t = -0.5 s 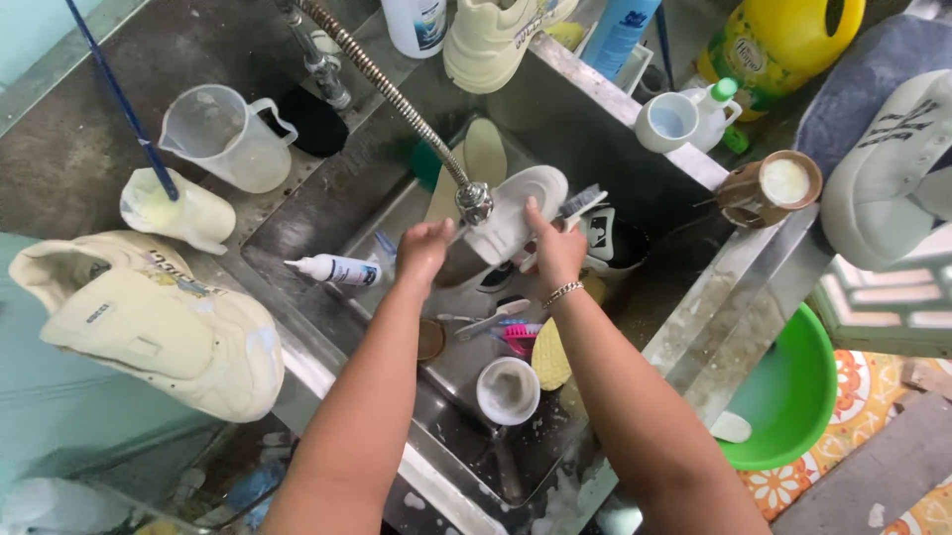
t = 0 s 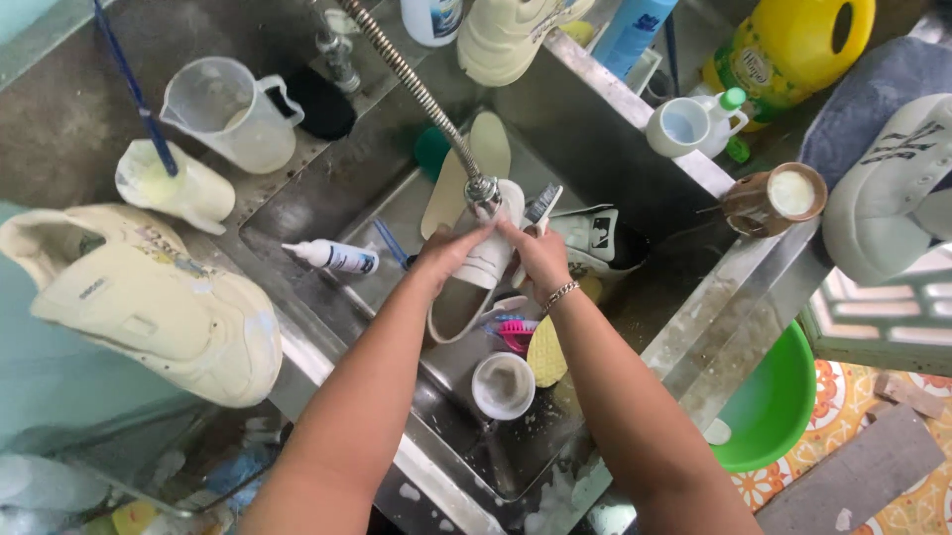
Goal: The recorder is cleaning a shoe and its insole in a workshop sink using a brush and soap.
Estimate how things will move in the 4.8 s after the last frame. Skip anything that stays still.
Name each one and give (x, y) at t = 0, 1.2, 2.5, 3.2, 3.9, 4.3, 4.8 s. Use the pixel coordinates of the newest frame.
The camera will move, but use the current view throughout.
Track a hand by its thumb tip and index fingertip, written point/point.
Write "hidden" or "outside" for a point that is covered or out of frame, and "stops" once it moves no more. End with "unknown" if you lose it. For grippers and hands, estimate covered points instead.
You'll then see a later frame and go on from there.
white loafer shoe: (479, 260) (487, 234) (467, 256) (507, 211) (525, 196) (511, 224) (484, 267)
white scrub brush with dark bristles: (541, 213) (532, 219) (500, 233) (548, 211) (572, 209) (555, 210) (537, 222)
left hand: (489, 227)/(481, 234) (463, 194)/(490, 202) (450, 249)/(453, 246) (478, 213)/(490, 220) (496, 211)/(501, 212) (501, 257)/(508, 222) (471, 271)/(475, 266)
right hand: (502, 220)/(511, 237) (493, 236)/(491, 234) (463, 257)/(472, 257) (491, 232)/(513, 218) (510, 213)/(545, 227) (515, 210)/(518, 220) (498, 224)/(491, 232)

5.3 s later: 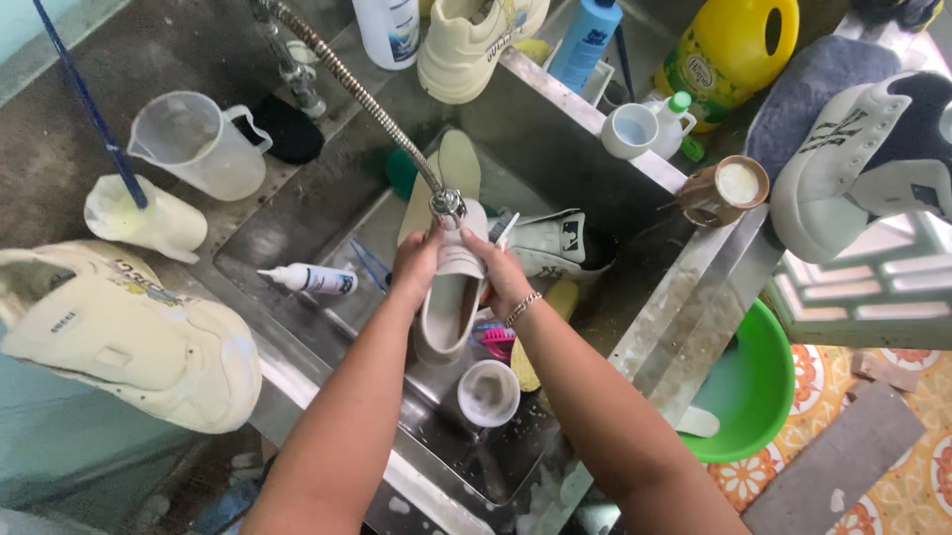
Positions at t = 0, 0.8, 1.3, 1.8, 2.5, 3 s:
white loafer shoe: (454, 278) (486, 226) (515, 210) (534, 213) (515, 224) (528, 195)
white scrub brush with dark bristles: (504, 233) (550, 214) (580, 221) (593, 234) (582, 246) (601, 215)
left hand: (445, 226)/(447, 242) (435, 214)/(438, 230) (436, 216)/(449, 220) (450, 224)/(461, 214) (462, 237)/(460, 224) (440, 224)/(444, 212)
right hand: (470, 233)/(462, 241) (517, 201)/(503, 205) (550, 196)/(536, 197) (574, 202)/(557, 204) (541, 210)/(543, 220) (539, 198)/(551, 206)

